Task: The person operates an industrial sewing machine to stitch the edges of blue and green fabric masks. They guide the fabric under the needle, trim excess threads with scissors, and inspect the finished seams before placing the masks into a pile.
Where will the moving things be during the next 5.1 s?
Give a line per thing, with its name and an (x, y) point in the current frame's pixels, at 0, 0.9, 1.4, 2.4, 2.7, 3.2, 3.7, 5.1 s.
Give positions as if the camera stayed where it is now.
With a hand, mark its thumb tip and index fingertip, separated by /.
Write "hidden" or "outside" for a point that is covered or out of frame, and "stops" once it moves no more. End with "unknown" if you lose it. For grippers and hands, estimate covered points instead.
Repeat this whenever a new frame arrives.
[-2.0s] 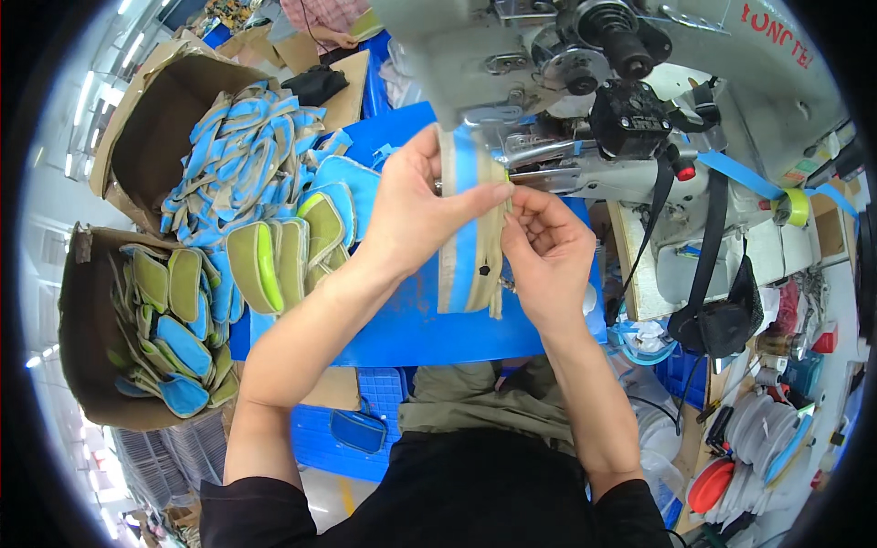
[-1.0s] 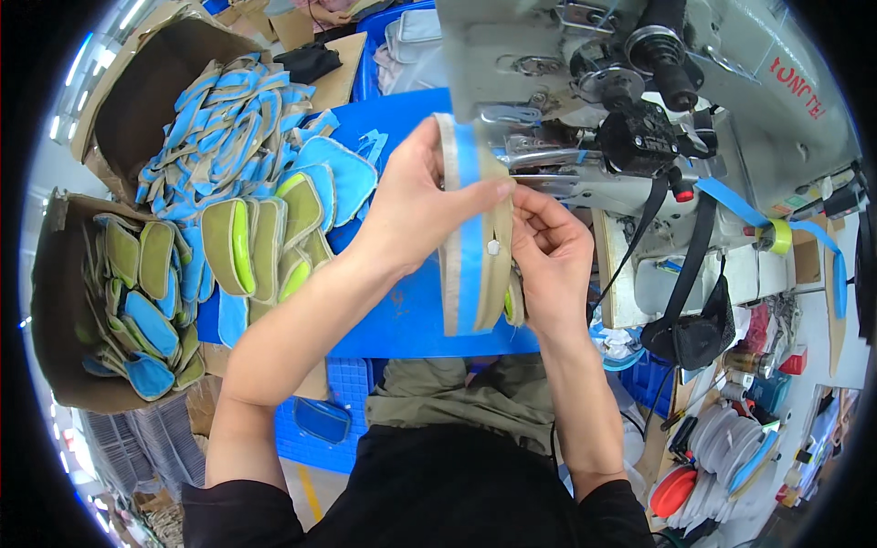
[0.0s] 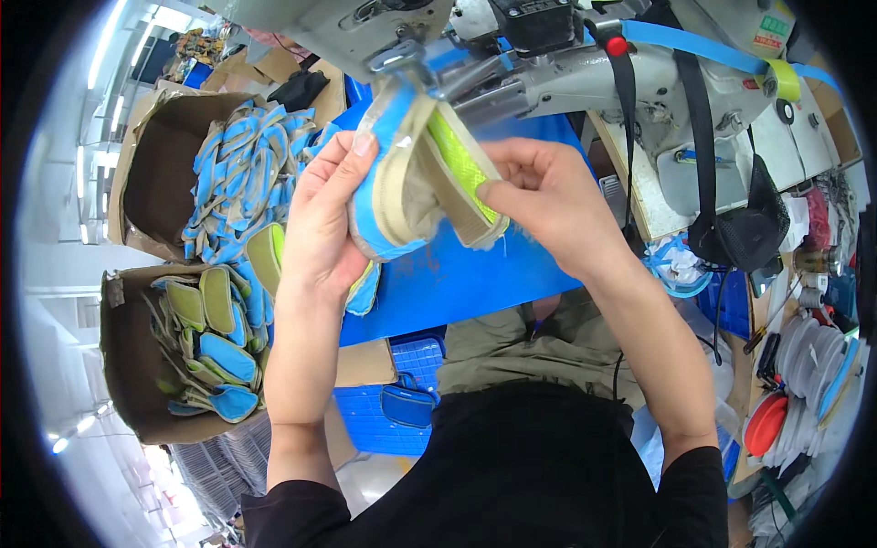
blue and olive fabric pouch: (418, 171) (440, 169) (433, 154) (428, 143) (425, 131) (421, 131) (423, 133) (434, 145)
left hand: (367, 142)/(379, 145) (472, 172)/(476, 169) (455, 138)/(457, 141) (452, 131)/(451, 128) (448, 114)/(448, 110) (432, 137)/(437, 128) (450, 138)/(442, 114) (445, 120)/(434, 94)
right hand: (476, 187)/(461, 164) (493, 231)/(488, 209) (477, 202)/(472, 184) (470, 180)/(465, 161) (462, 153)/(456, 134) (460, 158)/(461, 132) (465, 160)/(465, 141) (466, 161)/(461, 140)

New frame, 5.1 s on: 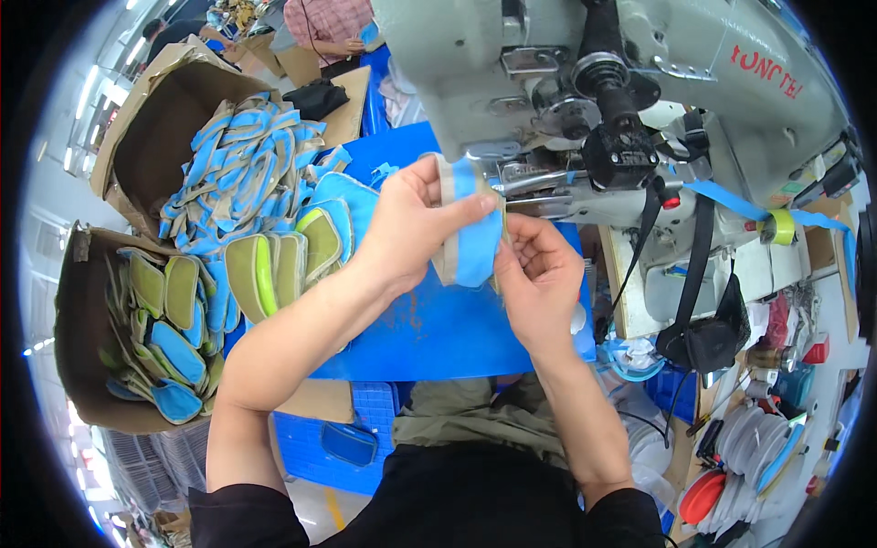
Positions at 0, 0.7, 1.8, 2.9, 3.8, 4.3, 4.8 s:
blue and olive fabric pouch: (470, 222) (467, 218) (469, 220) (467, 214) (467, 223) (452, 219) (452, 214)
left hand: (489, 203)/(482, 170) (482, 210)/(480, 182) (479, 223)/(474, 206) (496, 229)/(501, 227) (494, 239)/(489, 212) (478, 211)/(476, 191) (468, 218)/(465, 190)
right hand: (495, 246)/(496, 224) (487, 244)/(488, 221) (494, 244)/(492, 220) (492, 256)/(498, 232) (493, 245)/(498, 229) (473, 233)/(484, 226) (475, 244)/(482, 224)

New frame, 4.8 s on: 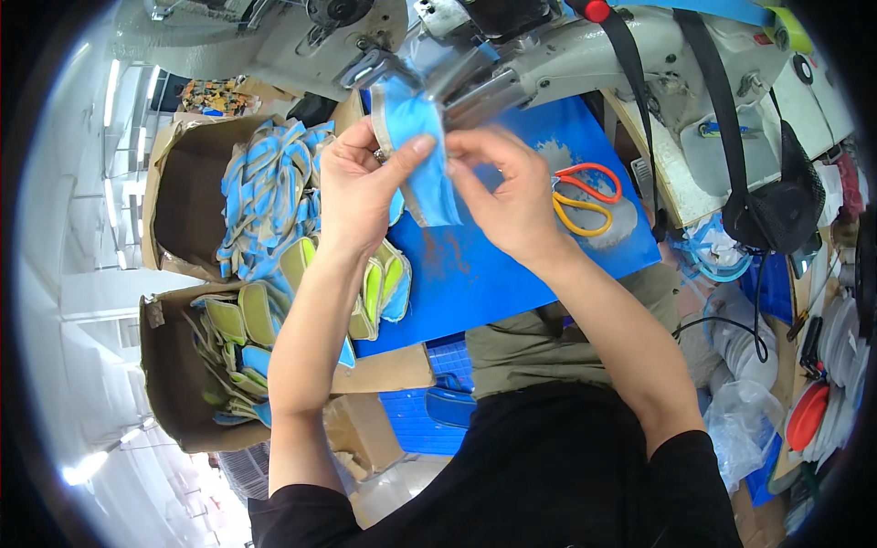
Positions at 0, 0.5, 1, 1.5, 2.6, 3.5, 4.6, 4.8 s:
blue and olive fabric pouch: (414, 148) (425, 133) (440, 160) (456, 177) (459, 171) (457, 192) (439, 112) (430, 110)
left hand: (427, 145)/(418, 121) (450, 142)/(438, 123) (457, 127)/(439, 105) (465, 121)/(441, 95) (464, 137)/(446, 111) (411, 99)/(414, 87) (418, 82)/(436, 84) (428, 89)/(449, 100)
right hand: (454, 167)/(449, 145) (450, 171)/(459, 145) (456, 164)/(463, 136) (470, 164)/(475, 141) (614, 29)/(603, 46) (454, 148)/(446, 137) unknown

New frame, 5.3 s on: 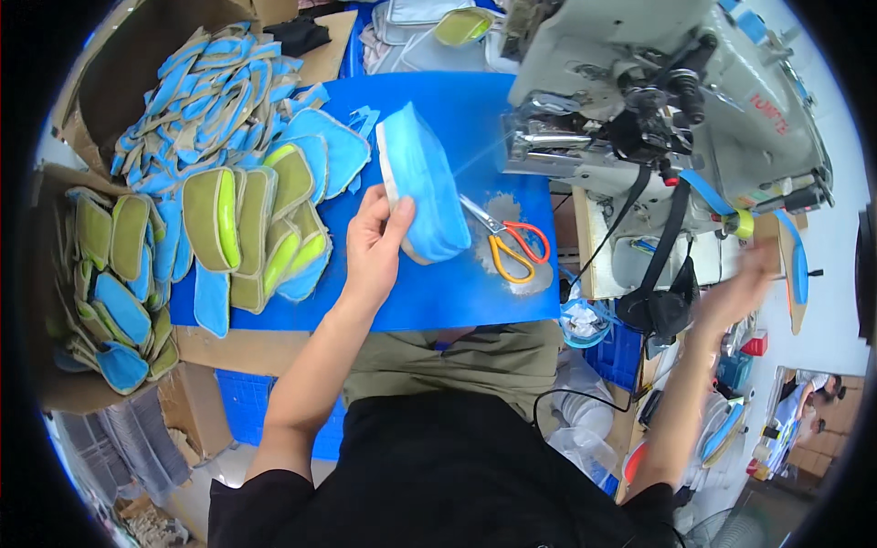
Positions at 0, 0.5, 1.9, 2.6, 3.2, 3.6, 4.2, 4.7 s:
blue and olive fabric pouch: (422, 185) (418, 220) (393, 260) (477, 335) (455, 434) (459, 409) (480, 414) (473, 402)
scissors with red and yellow handles: (503, 236) (500, 243) (507, 270) stops
left hand: (410, 203)/(425, 198) (396, 213)/(419, 205) (304, 249)/(339, 233) (425, 290)/(447, 262) (392, 437)/(419, 441) (400, 408)/(423, 411) (460, 414)/(475, 410) (436, 394)/(446, 393)
right hand: (760, 253)/(758, 239) (515, 283)/(531, 236) (522, 290)/(533, 269) (515, 352)/(510, 313) (535, 370)/(533, 400) (542, 335)/(530, 366) (530, 358)/(532, 383) (534, 336)/(528, 363)

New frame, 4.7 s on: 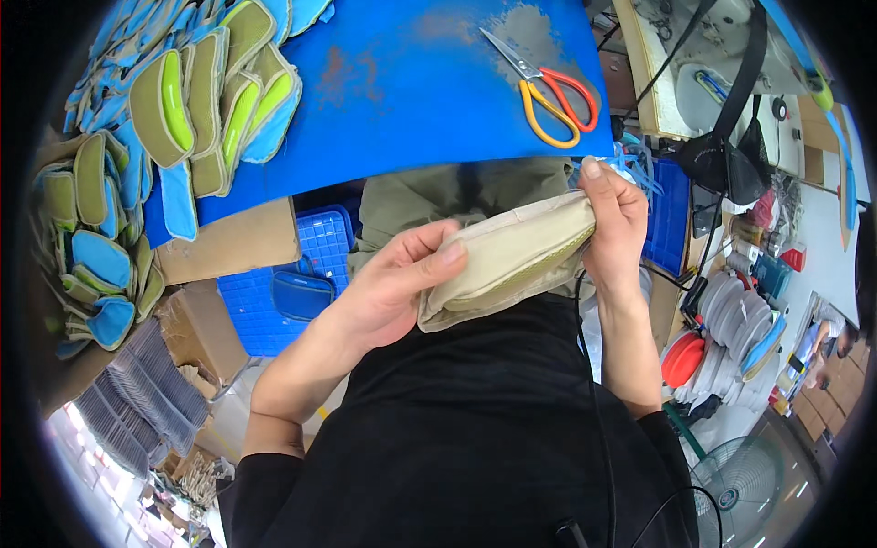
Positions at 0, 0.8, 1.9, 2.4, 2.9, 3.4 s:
blue and olive fabric pouch: (507, 262) (503, 226) (500, 230) (494, 226) (479, 195) (480, 215)
left hand: (450, 250)/(466, 249) (474, 264)/(454, 238) (485, 287)/(488, 251) (471, 248)/(483, 200) (503, 168)/(483, 169) (434, 144)/(448, 128)
right hand: (589, 165)/(581, 205) (598, 146)/(581, 172) (567, 137)/(580, 178) (579, 151)/(585, 192) (515, 158)/(512, 190) (541, 130)/(514, 152)

